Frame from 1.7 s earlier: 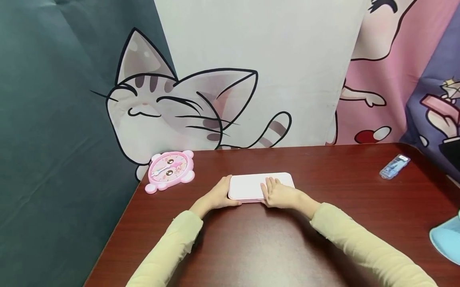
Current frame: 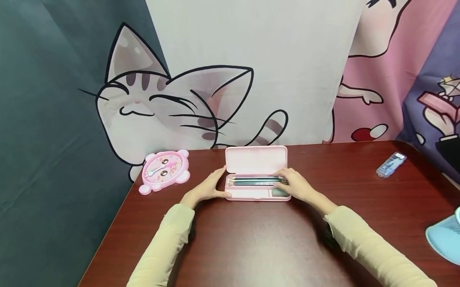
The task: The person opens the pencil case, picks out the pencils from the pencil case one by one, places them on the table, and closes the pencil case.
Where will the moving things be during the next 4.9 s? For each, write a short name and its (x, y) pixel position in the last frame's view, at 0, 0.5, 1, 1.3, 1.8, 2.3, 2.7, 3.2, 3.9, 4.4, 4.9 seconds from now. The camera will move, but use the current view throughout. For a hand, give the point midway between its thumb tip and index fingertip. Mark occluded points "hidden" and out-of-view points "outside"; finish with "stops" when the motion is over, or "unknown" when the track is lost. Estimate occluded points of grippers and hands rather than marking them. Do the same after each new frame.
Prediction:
teal striped pencil: hidden (257, 178) (260, 178) (270, 175) (319, 171) (321, 177) stops
blue striped pencil: hidden hidden hidden hidden hidden hidden hidden hidden (260, 176) (309, 172) (323, 181)
right hand: (274, 181) (273, 181) (274, 180) (290, 175) (335, 174) (337, 177) (334, 175) (284, 178) (276, 177) (322, 174) (336, 182)

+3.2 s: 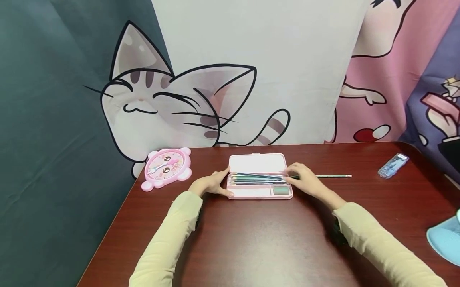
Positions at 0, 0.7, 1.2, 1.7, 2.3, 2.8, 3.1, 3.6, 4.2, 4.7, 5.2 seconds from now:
blue striped pencil: hidden (261, 174) (310, 171) (324, 180) stops
dark blue striped pencil: hidden hidden hidden hidden hidden hidden hidden (262, 180) (313, 179) (324, 182) (325, 181)
right hand: (285, 177) (277, 176) (323, 174) (337, 182) (332, 176) (283, 180) (277, 183) (281, 181) (336, 179) (346, 184) (295, 180)

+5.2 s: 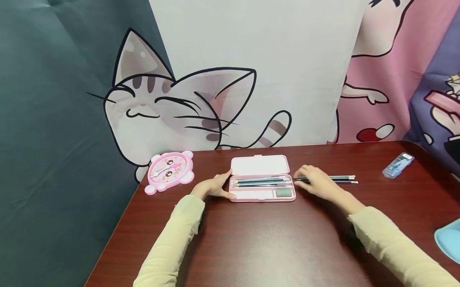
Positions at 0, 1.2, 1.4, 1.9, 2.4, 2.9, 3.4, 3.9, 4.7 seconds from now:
teal striped pencil: hidden (296, 180) (322, 180) (327, 185) stops
blue striped pencil: hidden hidden hidden hidden hidden hidden (262, 180) (307, 174) (328, 185)
right hand: (297, 181) (313, 180) (332, 182) (343, 187) (319, 181) (277, 180) (278, 178) (322, 176) (345, 186)

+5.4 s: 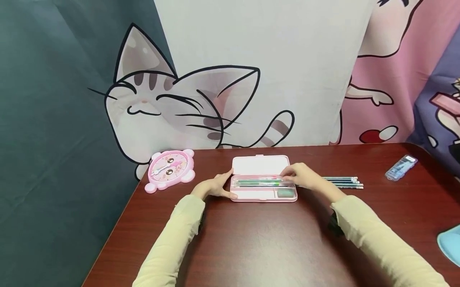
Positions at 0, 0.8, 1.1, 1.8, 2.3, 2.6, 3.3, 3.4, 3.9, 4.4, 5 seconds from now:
teal striped pencil: (263, 182) (302, 175) (331, 181) (335, 190) stops
blue striped pencil: hidden (264, 187) (264, 187) (264, 187) (264, 187) (264, 187) (296, 173) (306, 174) (336, 187) (336, 193) (336, 194)
right hand: (284, 179) (319, 176) (351, 183) (352, 189) (308, 182) (285, 186) (313, 178) (322, 179) (358, 191) (358, 195) (332, 184)

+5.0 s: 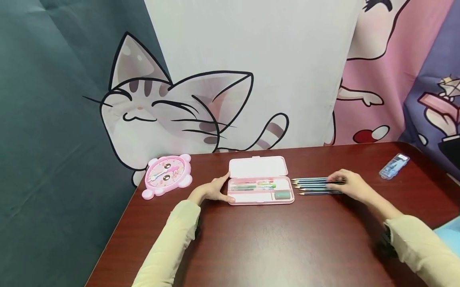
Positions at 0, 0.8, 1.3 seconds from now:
left hand: (232, 185) (224, 157) (223, 166)
right hand: (327, 184) (289, 152) (290, 161)

